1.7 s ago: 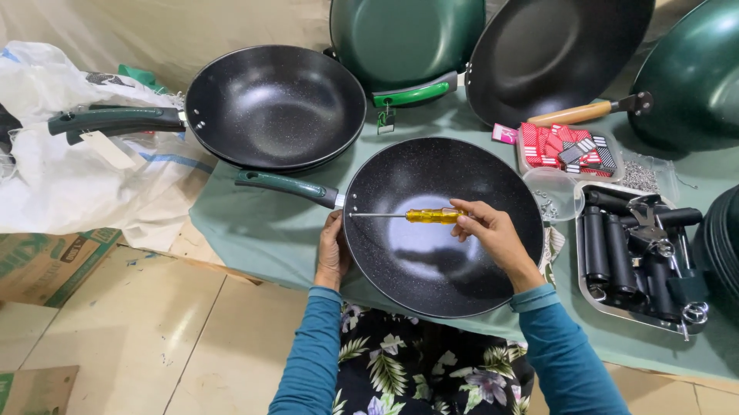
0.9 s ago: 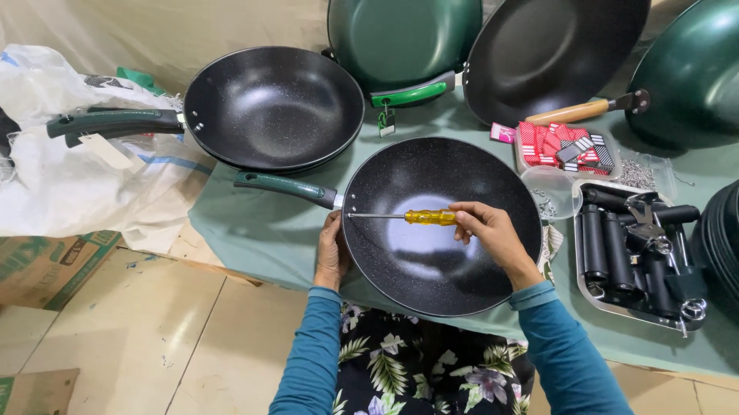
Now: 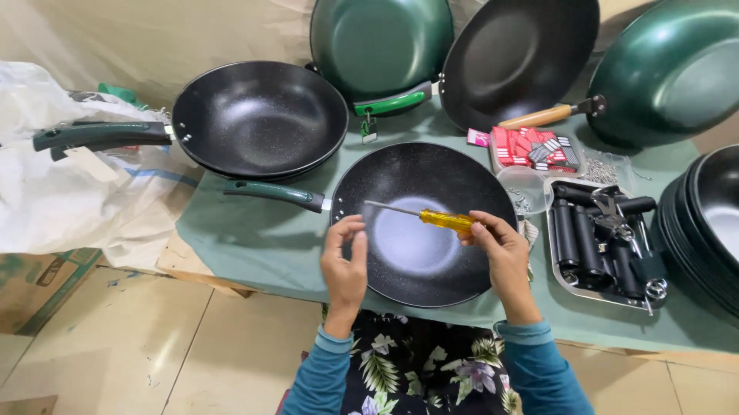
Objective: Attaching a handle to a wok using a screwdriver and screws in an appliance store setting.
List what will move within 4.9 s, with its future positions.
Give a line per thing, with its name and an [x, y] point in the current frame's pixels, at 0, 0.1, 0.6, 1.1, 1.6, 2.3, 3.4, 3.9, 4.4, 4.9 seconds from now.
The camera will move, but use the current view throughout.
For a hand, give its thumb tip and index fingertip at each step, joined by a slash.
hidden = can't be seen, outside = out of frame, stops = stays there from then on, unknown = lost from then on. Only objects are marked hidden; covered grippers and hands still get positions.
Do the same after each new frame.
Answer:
black speckled wok with dark green handle: [423, 225] [423, 225] [423, 225] [423, 225] [423, 225] [418, 220] [417, 230] [426, 239] [430, 238] [417, 235]
yellow-handled screwdriver: [430, 217] [444, 219] [577, 289] [546, 280] [534, 249] stops
left hand: [362, 232]/[364, 226] [392, 235]/[395, 227] [558, 310]/[568, 289] [494, 303]/[511, 279] [522, 306]/[525, 288] [476, 342]/[484, 336] [398, 315]/[384, 295] [364, 296]/[362, 287] [365, 288]/[351, 257] [356, 289]/[342, 258]
right hand: [475, 225]/[472, 213] [492, 234]/[489, 221] [606, 336]/[614, 328] [544, 318]/[557, 311] [528, 285]/[531, 276] [502, 235]/[506, 231] [457, 301]/[463, 303] [519, 241]/[510, 251] [509, 283]/[507, 270] [469, 301]/[480, 284]

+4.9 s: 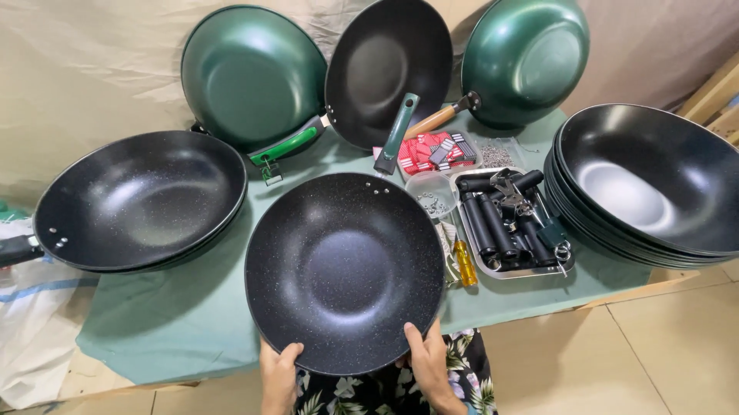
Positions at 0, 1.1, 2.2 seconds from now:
black speckled wok with dark green handle: [344, 273] [335, 263] [319, 241]
left hand: [299, 347]/[279, 317] [259, 287]/[252, 271] [278, 280]/[266, 266]
right hand: [411, 323]/[419, 300] [402, 299]/[408, 269] [396, 310]/[397, 287]

